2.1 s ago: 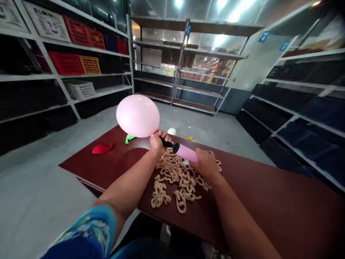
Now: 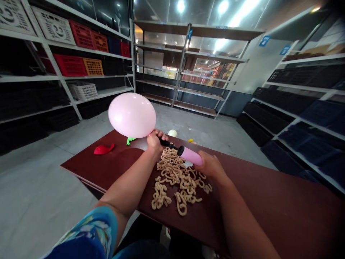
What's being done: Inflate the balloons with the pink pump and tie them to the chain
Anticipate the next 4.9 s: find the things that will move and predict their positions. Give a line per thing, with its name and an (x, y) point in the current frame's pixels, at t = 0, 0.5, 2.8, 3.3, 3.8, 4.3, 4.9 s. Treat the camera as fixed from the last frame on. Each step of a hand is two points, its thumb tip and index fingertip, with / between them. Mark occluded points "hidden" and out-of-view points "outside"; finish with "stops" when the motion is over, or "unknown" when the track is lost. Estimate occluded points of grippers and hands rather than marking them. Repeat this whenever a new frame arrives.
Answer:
pink balloon: (132, 115) (130, 115) hidden (246, 148) (247, 136) (239, 129) (192, 101)
pink hand pump: (191, 155) (193, 156) hidden hidden (204, 176) stops

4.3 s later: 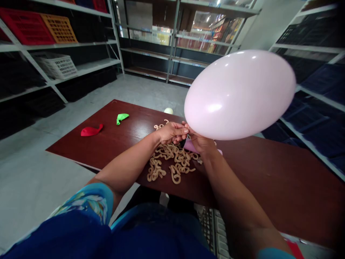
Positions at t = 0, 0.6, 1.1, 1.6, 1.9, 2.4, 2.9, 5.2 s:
pink balloon: (240, 94) (186, 63) (160, 71) (161, 91) (180, 89) (184, 86) (191, 96) (182, 102)
short curly beige rope piece: hidden hidden hidden (184, 132) (187, 128) (199, 117) (187, 124) (173, 120)
left hand: (190, 131)/(187, 134) (166, 108)/(166, 111) (159, 106)/(161, 108) (161, 106)/(162, 109) (171, 111)/(172, 114) (178, 119)/(177, 123) (180, 116)/(180, 120) (179, 121)/(175, 123)
right hand: (187, 126)/(187, 127) (168, 142)/(168, 137) (164, 150)/(165, 151) (189, 128)/(188, 131) (192, 126)/(193, 128) (216, 122)/(210, 122) (194, 127)/(190, 123) (173, 103)/(167, 110)

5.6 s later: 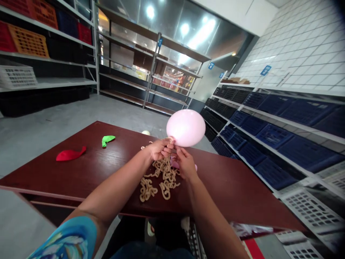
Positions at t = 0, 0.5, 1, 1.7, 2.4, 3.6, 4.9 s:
pink balloon: (186, 128) (192, 118) (168, 129) (170, 134) (173, 130) (169, 128) (171, 130)
short curly beige rope piece: (173, 146) (171, 146) (168, 146) (171, 150) (171, 150) (172, 152) (176, 153)
left hand: (175, 144)/(172, 143) (183, 148)/(181, 147) (167, 142)/(167, 149) (171, 149)/(172, 151) (171, 149)/(170, 152) (174, 150)/(170, 156) (181, 154)/(177, 157)

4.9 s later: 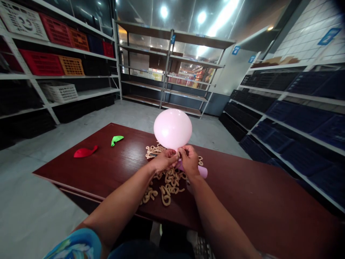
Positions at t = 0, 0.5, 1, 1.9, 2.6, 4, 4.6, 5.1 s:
pink balloon: (173, 129) (179, 118) hidden hidden hidden hidden hidden hidden
pink hand pump: (193, 169) (193, 169) (193, 169) (185, 159) (175, 154) (171, 151) (172, 152) (167, 150)
green balloon: (116, 140) (116, 140) (116, 140) hidden (141, 137) (126, 135) (124, 132) (121, 130)
short curly beige rope piece: (178, 154) (174, 144) hidden hidden hidden hidden hidden hidden
left hand: (182, 156)/(179, 158) (176, 141)/(173, 144) unknown
right hand: (181, 149)/(181, 149) (180, 150)/(179, 147) (177, 154)/(176, 152) (185, 165)/(187, 160) (177, 161)/(182, 156) (178, 159)/(181, 154) (180, 159)/(183, 154) (177, 159)/(179, 153)

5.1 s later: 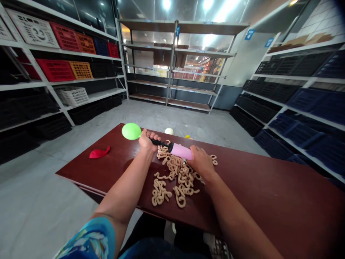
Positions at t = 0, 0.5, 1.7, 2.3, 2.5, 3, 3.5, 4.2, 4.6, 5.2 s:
pink hand pump: (182, 152) (184, 154) (177, 153) (188, 152) (182, 152) (193, 150) (184, 151) (188, 151) (188, 150) (184, 152)
green balloon: (132, 131) (127, 132) (132, 132) (122, 131) (130, 130) (115, 129) (132, 128) (125, 132) (121, 127) (129, 131)
left hand: (146, 129)/(147, 137) (145, 129)/(144, 138) (150, 130)/(151, 139) (147, 132)/(145, 129) (156, 135)/(153, 129) (143, 132)/(140, 131) (159, 136)/(156, 138) (154, 135)/(151, 137) (151, 133)/(148, 134) (158, 135)/(155, 138)
right hand: (189, 159)/(191, 153) (193, 160)/(194, 154) (183, 159)/(186, 154) (197, 157)/(197, 152) (191, 158)/(191, 152) (200, 155)/(201, 150) (191, 156)/(192, 150) (196, 155)/(196, 150) (195, 156)/(196, 150) (193, 158)/(193, 152)

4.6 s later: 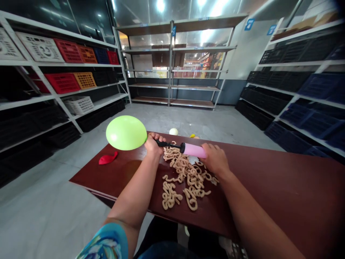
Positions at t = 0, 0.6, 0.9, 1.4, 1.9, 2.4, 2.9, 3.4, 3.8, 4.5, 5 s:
pink hand pump: (195, 150) (191, 153) (192, 152) (195, 153) (198, 151) (190, 153) (204, 152) (190, 153) (201, 152) (194, 152) (193, 153)
green balloon: (126, 132) (134, 135) (128, 130) (128, 138) (121, 133) (131, 134) (118, 133) (132, 129) (115, 133) (121, 131) (125, 138)
left hand: (156, 135)/(153, 137) (163, 138)/(160, 141) (157, 136)/(154, 138) (158, 137)/(155, 139) (153, 135)/(150, 137) (162, 138)/(159, 140) (151, 136)/(148, 138) (164, 138)/(161, 141) (150, 135)/(147, 137) (157, 137)/(153, 139) (161, 139)/(158, 141)
right hand: (202, 156)/(203, 150) (200, 158)/(201, 151) (201, 158)/(201, 151) (203, 157)/(204, 152) (204, 157)/(205, 151) (200, 158)/(199, 151) (209, 157)/(209, 150) (198, 158)/(197, 152) (206, 157)/(206, 150) (202, 158)/(200, 150) (202, 159)/(201, 153)

